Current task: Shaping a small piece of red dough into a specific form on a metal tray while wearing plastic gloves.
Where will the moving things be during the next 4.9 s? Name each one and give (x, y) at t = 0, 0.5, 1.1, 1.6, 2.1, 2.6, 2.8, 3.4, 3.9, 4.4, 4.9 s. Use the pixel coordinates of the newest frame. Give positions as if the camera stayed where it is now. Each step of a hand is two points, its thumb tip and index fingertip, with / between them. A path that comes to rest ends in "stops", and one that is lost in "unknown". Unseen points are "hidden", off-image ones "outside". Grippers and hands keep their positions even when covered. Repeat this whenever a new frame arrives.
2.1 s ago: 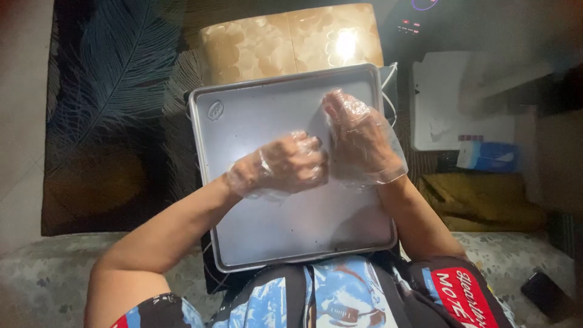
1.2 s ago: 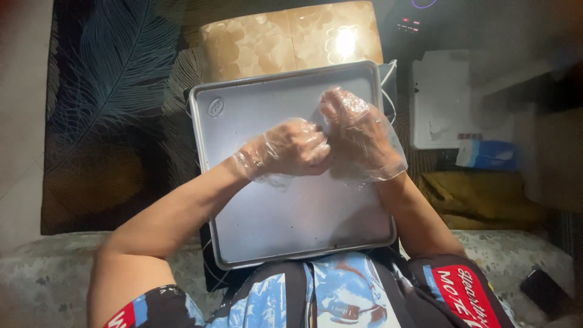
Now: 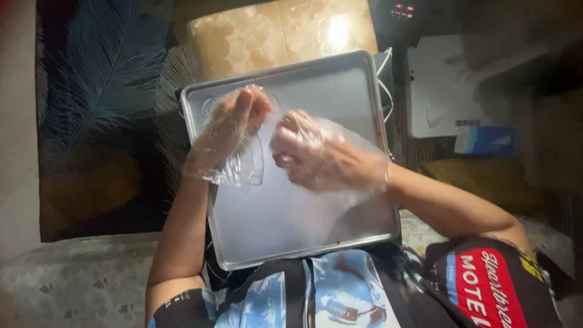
small piece of red dough: (283, 159) hidden hidden hidden hidden hidden hidden (271, 139) (277, 149) (275, 189) (290, 140)
left hand: (244, 83)/(267, 118) (244, 85)/(267, 126) (244, 90)/(265, 123) (246, 90)/(268, 119) (247, 86)/(270, 118) (246, 87)/(268, 120) (247, 87)/(268, 122) (248, 89)/(264, 121) (243, 92)/(267, 119) (247, 84)/(270, 118) (284, 160)/(277, 120)
right hand: (277, 163)/(285, 157) (256, 174)/(269, 161) (265, 169)/(265, 169) (271, 162)/(269, 169) (272, 174)/(289, 174) (285, 175)/(284, 176) (291, 169)/(287, 168) (268, 179)/(268, 147) (255, 167)/(267, 152) (268, 191)/(271, 179) (285, 145)/(277, 112)

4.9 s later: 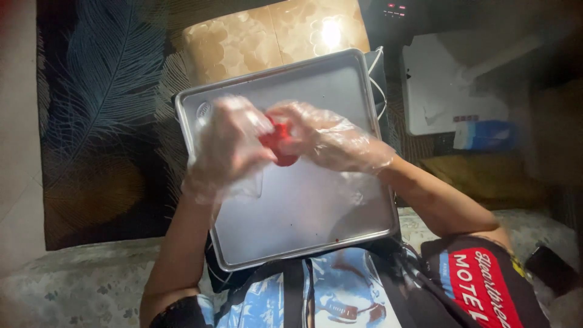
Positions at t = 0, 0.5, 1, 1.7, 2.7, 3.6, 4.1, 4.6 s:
small piece of red dough: (281, 141) (299, 137) hidden hidden hidden hidden hidden hidden
left hand: (276, 162)/(267, 123) (311, 137)/(289, 142) (307, 152)/(301, 154) (308, 167)/(308, 152) (311, 138)/(304, 135) (317, 138)/(308, 130) (323, 146)/(300, 135) (326, 128)/(305, 138)
right hand: (275, 147)/(267, 115) (296, 133)/(291, 117) (307, 124)/(306, 126) (312, 119)/(314, 130) (316, 107)/(319, 112) (318, 109)/(317, 116) (313, 108)/(312, 118) (310, 109)/(311, 121)

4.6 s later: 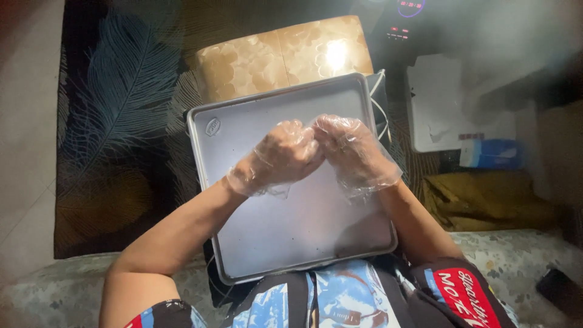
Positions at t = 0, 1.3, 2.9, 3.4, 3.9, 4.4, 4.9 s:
small piece of red dough: hidden (298, 131) (301, 137) (302, 141) (303, 145) (305, 149) (297, 151)
left hand: (328, 147)/(308, 156) (315, 146)/(312, 142) (319, 154)/(313, 144) (320, 144)/(300, 155) (319, 158)/(313, 160) (327, 157)/(305, 153) (316, 145)/(312, 152)
right hand: (314, 128)/(314, 140) (333, 129)/(338, 145) (312, 133)/(321, 143) (325, 127)/(334, 137) (316, 133)/(324, 137) (310, 138)/(313, 139) (303, 139)/(301, 138)

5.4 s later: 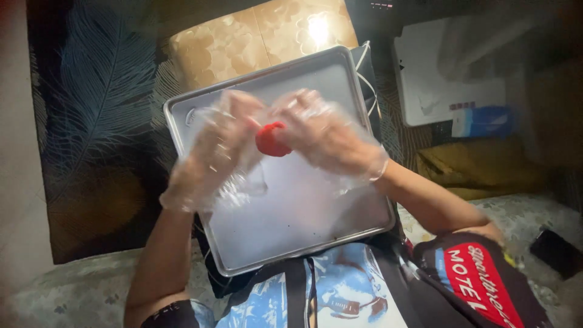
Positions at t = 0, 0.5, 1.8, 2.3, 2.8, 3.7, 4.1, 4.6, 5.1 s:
small piece of red dough: (272, 139) (255, 173) hidden (259, 154) hidden hidden hidden hidden hidden
left hand: (250, 167)/(253, 141) (249, 103)/(253, 104) (242, 101)/(249, 109) (245, 98)/(250, 109) (215, 107)/(252, 105) (245, 98)/(249, 109) (246, 99)/(252, 109) (246, 98)/(256, 107) (242, 95)/(250, 104)
right hand: (279, 135)/(271, 131) (245, 173)/(242, 160) (263, 182)/(257, 166) (240, 169)/(253, 159) (275, 163)/(262, 161) (271, 174)/(273, 172) (255, 171)/(256, 167) (258, 172)/(273, 170) (275, 178)/(270, 185)

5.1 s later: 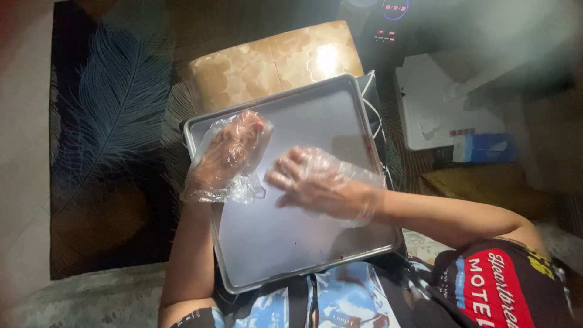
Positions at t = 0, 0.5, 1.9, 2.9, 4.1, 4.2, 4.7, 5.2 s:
small piece of red dough: hidden hidden hidden hidden hidden hidden (286, 196) (294, 180)
left hand: (260, 116)/(265, 125) (247, 128)/(258, 134) (258, 118)/(264, 131) (263, 123)/(262, 128) (250, 118)/(254, 122) (252, 121)/(253, 123) (262, 128)/(254, 122) (272, 148)/(261, 134)
right hand: (285, 194)/(280, 201) (265, 171)/(267, 173) (269, 182)/(283, 177) (251, 200)/(244, 173) (261, 227)/(259, 199) (256, 221)/(263, 195) (269, 212)/(274, 200) (279, 180)/(295, 176)

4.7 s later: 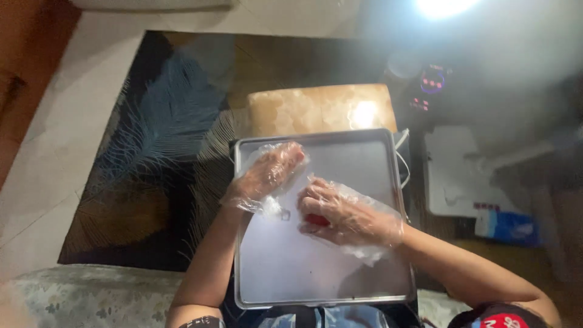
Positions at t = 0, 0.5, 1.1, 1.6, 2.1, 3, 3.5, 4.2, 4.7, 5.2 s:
small piece of red dough: (316, 220) (321, 210) (316, 212) (312, 214) (304, 209) hidden hidden hidden hidden hidden
left hand: (308, 157)/(299, 151) (309, 176)/(301, 163) (301, 173)/(301, 162) (305, 150)/(307, 160) (299, 155)/(301, 164) (302, 152)/(304, 161) (311, 148)/(309, 160) (313, 148)/(310, 161) (306, 150)/(308, 160) (284, 158)/(306, 159)
right hand: (298, 230)/(304, 221) (308, 208)/(323, 206) (304, 216)/(290, 207) (296, 222)/(310, 211) (288, 212)/(304, 207) (289, 194)/(281, 192) (296, 221)/(308, 216) (296, 219)/(306, 208) (290, 222)/(292, 195) (304, 198)/(285, 198)

